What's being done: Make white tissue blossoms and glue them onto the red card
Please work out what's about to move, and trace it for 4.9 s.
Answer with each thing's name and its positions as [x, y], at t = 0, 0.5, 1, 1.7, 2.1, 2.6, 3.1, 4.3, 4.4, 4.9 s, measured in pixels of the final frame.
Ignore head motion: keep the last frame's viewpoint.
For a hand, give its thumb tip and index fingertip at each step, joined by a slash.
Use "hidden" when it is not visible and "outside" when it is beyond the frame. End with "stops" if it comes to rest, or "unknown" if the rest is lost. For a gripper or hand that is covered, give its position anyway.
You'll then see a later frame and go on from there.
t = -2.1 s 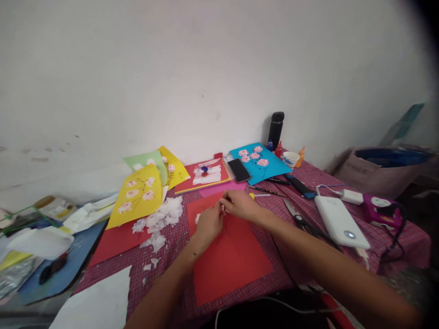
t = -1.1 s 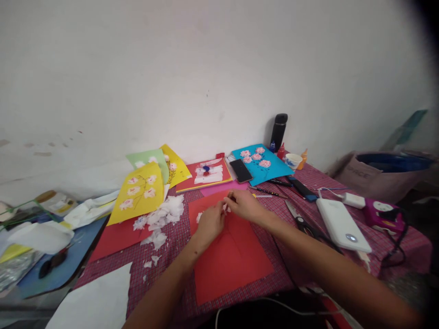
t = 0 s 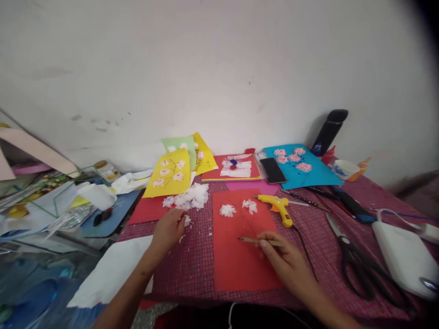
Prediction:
wooden stick: [261, 241] [262, 242] [233, 234] [230, 231] [246, 224] [251, 190] [249, 193] [252, 197] [252, 197] [258, 190]
white tissue piece: [187, 220] [185, 221] [195, 223] [213, 231] [228, 233] [247, 206] [247, 205] [247, 204] [247, 204] hidden
left hand: [187, 219]/[191, 218] [186, 216]/[186, 219] [197, 228]/[197, 223] [214, 234]/[216, 235] [227, 234]/[229, 242] [243, 208]/[242, 213] [246, 208]/[246, 209] [244, 213]/[242, 216] stops
right hand: [262, 241]/[258, 243] [264, 241]/[260, 243] [238, 239]/[229, 236] [235, 231]/[229, 233] [247, 222]/[244, 222] [248, 191]/[250, 197] [250, 196]/[250, 200] [253, 193]/[252, 198] [253, 193]/[252, 198] [257, 188]/[257, 194]

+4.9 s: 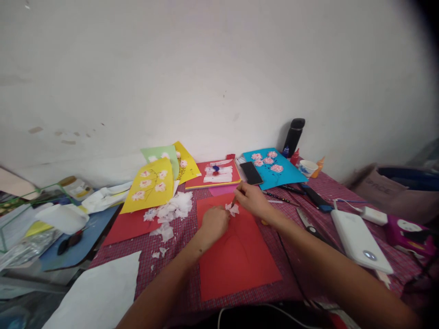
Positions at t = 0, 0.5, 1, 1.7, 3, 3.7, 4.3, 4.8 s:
wooden stick: [237, 193] [241, 237] [241, 243] [244, 240] [229, 235] [231, 209] [229, 197] [230, 199]
white tissue piece: hidden hidden hidden [173, 214] [204, 231] [221, 229] [227, 210] [227, 209]
left hand: [226, 216]/[226, 219] [191, 247]/[193, 252] [177, 219]/[181, 213] [172, 215]/[171, 223] [203, 239]/[205, 228] [219, 230]/[222, 223] [222, 215]/[226, 211] [223, 215]/[227, 212]
right hand: [236, 191]/[236, 197] [240, 235]/[237, 235] [240, 242]/[238, 243] [243, 240]/[240, 239] [228, 236]/[223, 237] [227, 209]/[232, 217] [228, 198]/[228, 204] [230, 198]/[230, 203]

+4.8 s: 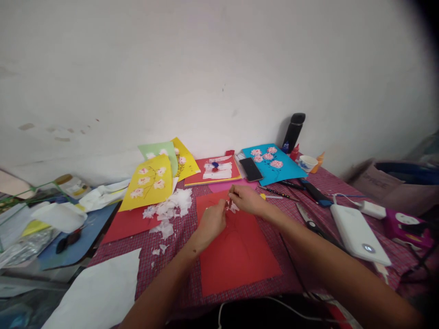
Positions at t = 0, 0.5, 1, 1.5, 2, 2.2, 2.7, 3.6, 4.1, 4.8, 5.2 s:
wooden stick: [230, 196] [231, 197] [230, 197] [234, 195] [240, 221] [240, 221] [234, 217] [228, 223] [228, 218] [224, 192] [224, 190]
white tissue piece: hidden hidden hidden hidden hidden [184, 212] [189, 214] [205, 220] [207, 220] [216, 212] [221, 202]
left hand: [224, 211]/[227, 208] [223, 212]/[227, 209] [223, 213]/[226, 208] [224, 214]/[227, 209] [186, 219]/[188, 218] [183, 216]/[184, 215] [186, 212]/[185, 218] [204, 223]/[203, 220] [208, 226]/[206, 220] [214, 210]/[217, 203] [217, 206]/[221, 201]
right hand: [231, 194]/[230, 199] [232, 195]/[231, 199] [232, 198]/[231, 204] [235, 192]/[234, 198] [240, 223]/[238, 224] [240, 224]/[238, 225] [232, 220]/[227, 218] [229, 225]/[224, 224] [233, 215]/[230, 223] [224, 188]/[224, 192] [222, 193]/[222, 200]

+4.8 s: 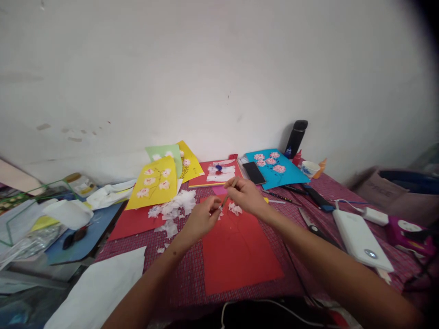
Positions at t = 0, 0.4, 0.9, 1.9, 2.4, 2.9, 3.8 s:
wooden stick: [228, 193] [228, 191] [231, 193] [231, 193] [232, 194] [232, 193] [244, 195]
white tissue piece: [221, 212] [225, 204] [229, 204] [230, 204] [231, 205] [231, 205] hidden
right hand: [229, 189]/[228, 193] [226, 194]/[226, 202] [231, 195]/[230, 200] [232, 194]/[231, 200] [231, 196]/[230, 202] [232, 196]/[231, 202] [245, 192]/[243, 197]

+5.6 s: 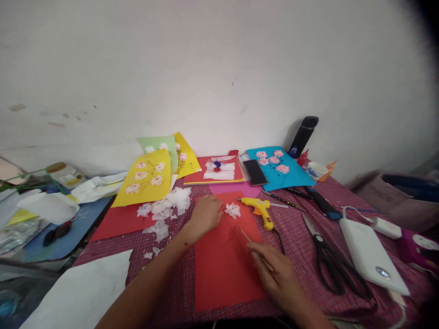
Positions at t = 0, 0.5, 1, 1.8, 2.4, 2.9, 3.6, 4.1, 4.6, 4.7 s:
wooden stick: [257, 249] [255, 248] [256, 249] [260, 249] [254, 258] [249, 265] stops
yellow hot glue gun: [259, 207] [259, 207] [259, 207] [259, 207] [259, 207] [259, 207] [270, 194] [248, 206] [243, 205] [243, 205]
left hand: [221, 211]/[221, 210] [216, 216]/[222, 214] [221, 217]/[225, 215] [212, 213]/[217, 217] [214, 210]/[220, 207] [229, 230]/[229, 231] [235, 246]/[233, 246] stops

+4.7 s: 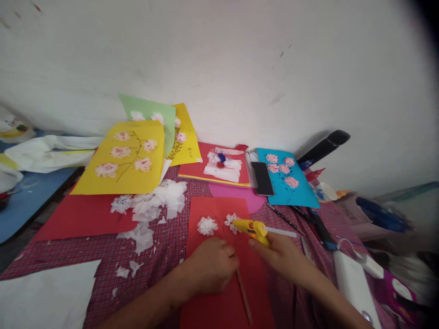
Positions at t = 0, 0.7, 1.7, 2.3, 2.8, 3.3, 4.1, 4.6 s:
yellow hot glue gun: [253, 229] [251, 228] [249, 228] [253, 227] [261, 226] [258, 224] [255, 224] [255, 225]

